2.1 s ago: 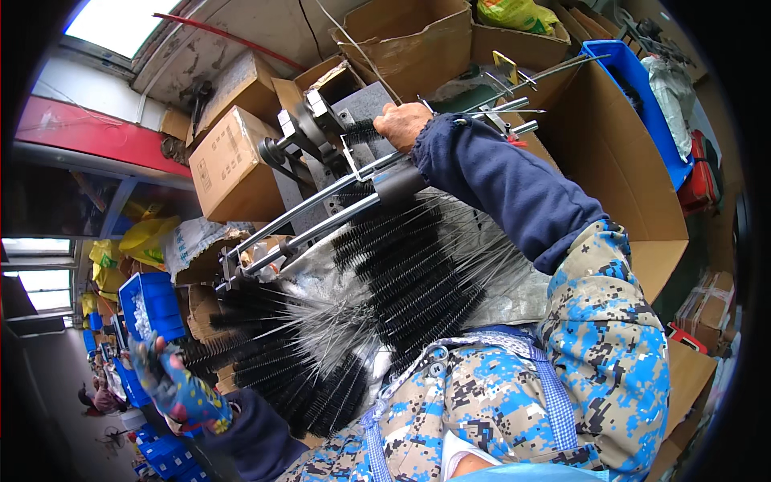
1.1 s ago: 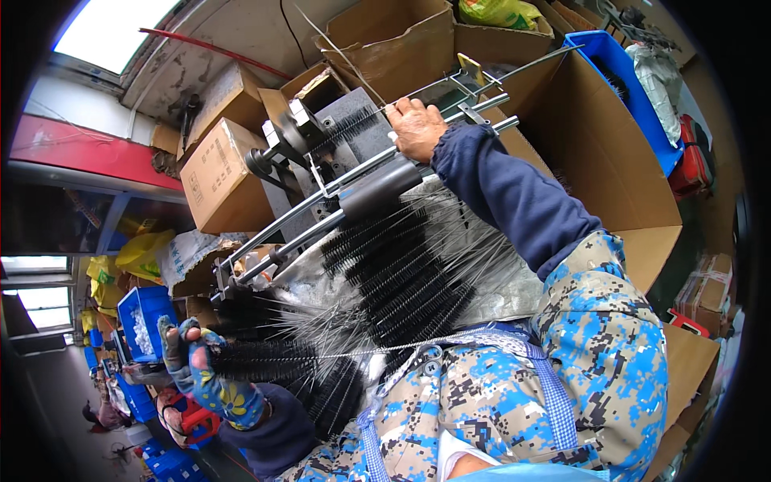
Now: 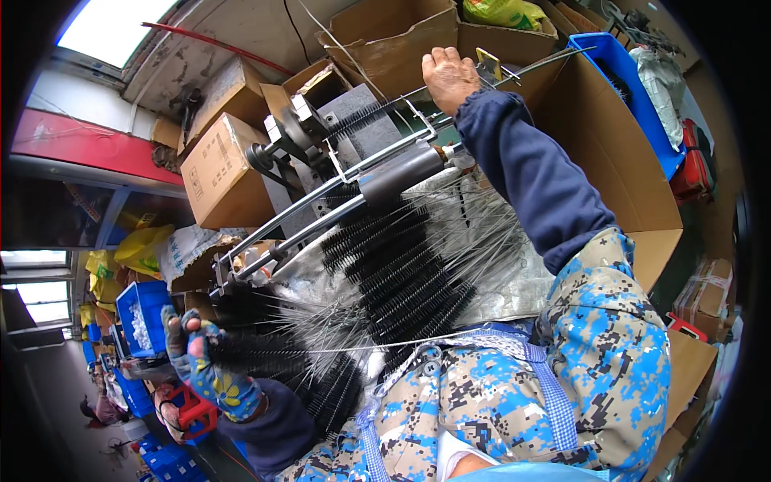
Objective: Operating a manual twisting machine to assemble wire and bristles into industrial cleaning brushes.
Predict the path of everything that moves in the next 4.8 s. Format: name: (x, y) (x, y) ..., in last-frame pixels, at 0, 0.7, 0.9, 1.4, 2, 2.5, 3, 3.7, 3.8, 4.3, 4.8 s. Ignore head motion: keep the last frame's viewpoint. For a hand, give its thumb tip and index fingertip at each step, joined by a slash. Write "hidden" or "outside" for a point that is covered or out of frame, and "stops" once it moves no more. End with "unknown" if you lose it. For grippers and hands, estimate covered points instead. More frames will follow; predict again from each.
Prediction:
black bristle brush with wire handle: (301, 352) (401, 273) (406, 117) (386, 124) (377, 114) (375, 114) (320, 143) (393, 108) (428, 127) hidden hidden
black bristle brush with wire handle: hidden hidden hidden hidden (240, 343) (234, 341) (271, 357) (274, 361) (253, 378) (419, 145) (386, 125)
sliding metal carriage with dark cylinder: (400, 172) (391, 179) (391, 179) (391, 179) (391, 179) (376, 195) (310, 231) (397, 177) stops
left hand: (193, 342)/(169, 319) (305, 295)/(265, 252) (221, 316)/(186, 304) (209, 318)/(193, 311) (208, 350)/(176, 342) (167, 376)/(150, 377) (174, 377)/(151, 374) (167, 361)/(146, 339) (150, 382)/(143, 364) (232, 317)/(189, 297) (237, 318)/(208, 310)
right hand: (433, 82)/(428, 70) (381, 282)/(366, 269) (368, 138)/(364, 132) (363, 136)/(361, 130) (393, 106)/(386, 92) (389, 137)/(387, 110) (341, 168)/(336, 150) (448, 90)/(444, 93) (477, 124)/(472, 126) (386, 172)/(378, 166) (379, 132)/(374, 129)

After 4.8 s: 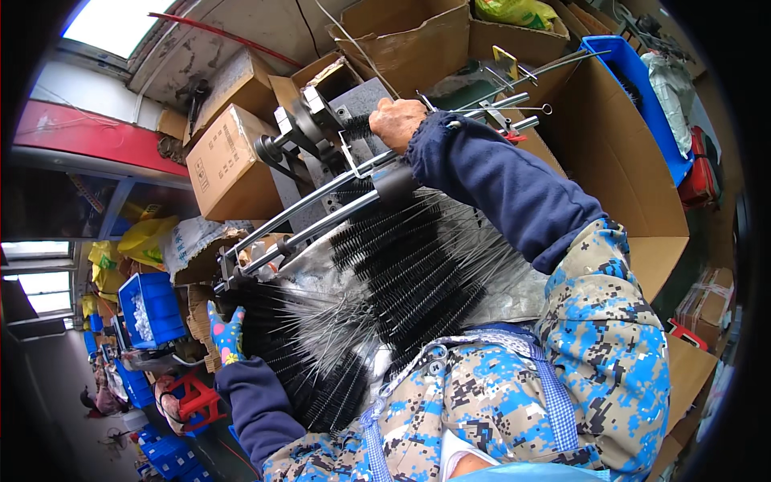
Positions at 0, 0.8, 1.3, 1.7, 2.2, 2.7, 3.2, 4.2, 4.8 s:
black bristle brush with wire handle: (398, 120) (398, 105) (383, 109) (330, 137) (410, 96) hidden hidden hidden hidden
black bristle brush with wire handle: hidden (262, 317) (245, 334) (272, 351) (301, 346) (315, 317) (391, 118) (398, 118) (401, 119)
sliding metal carriage with dark cylinder: (402, 178) (402, 178) (382, 191) (320, 224) (415, 170) (407, 175) stops
left hand: (241, 310)/(211, 302) (201, 317)/(173, 306) (176, 370)/(152, 363) (127, 389)/(136, 376) (187, 338)/(158, 310) (197, 321)/(168, 292) (243, 321)/(227, 315) (208, 333)/(183, 313) (272, 330)/(235, 296)
right hand: (391, 127)/(385, 124) (406, 100)/(401, 83) (397, 133)/(394, 110) (347, 160)/(342, 142) (447, 66)/(442, 52) (432, 309)/(387, 235) (383, 128)/(374, 126) (392, 126)/(386, 123) (394, 124)/(389, 123)

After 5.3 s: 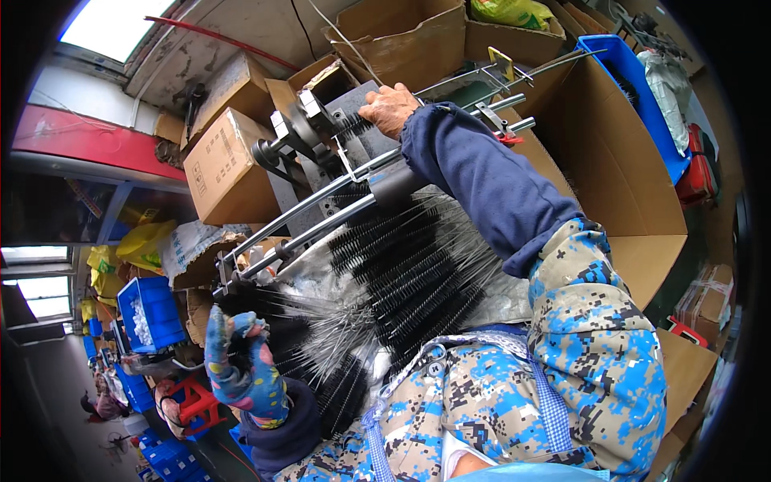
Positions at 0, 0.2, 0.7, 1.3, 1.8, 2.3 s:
black bristle brush with wire handle: (385, 110) (397, 107) (379, 111) (345, 128) (400, 103) hidden
black bristle brush with wire handle: (295, 327) (245, 351) (285, 353) (294, 363) (296, 351) (396, 304)
sliding metal carriage with dark cylinder: (400, 181) (400, 181) (382, 193) (342, 212) (407, 173) (407, 173)
left hand: (255, 339)/(209, 315) (189, 383)/(154, 373) (186, 391)/(147, 372) (199, 394)/(158, 371) (191, 355)/(157, 326) (348, 353)/(279, 277)
right hand: (374, 117)/(370, 118) (416, 102)/(406, 87) (394, 135)/(391, 107) (367, 149)/(361, 132) (452, 85)/(445, 86) (397, 325)/(361, 307)

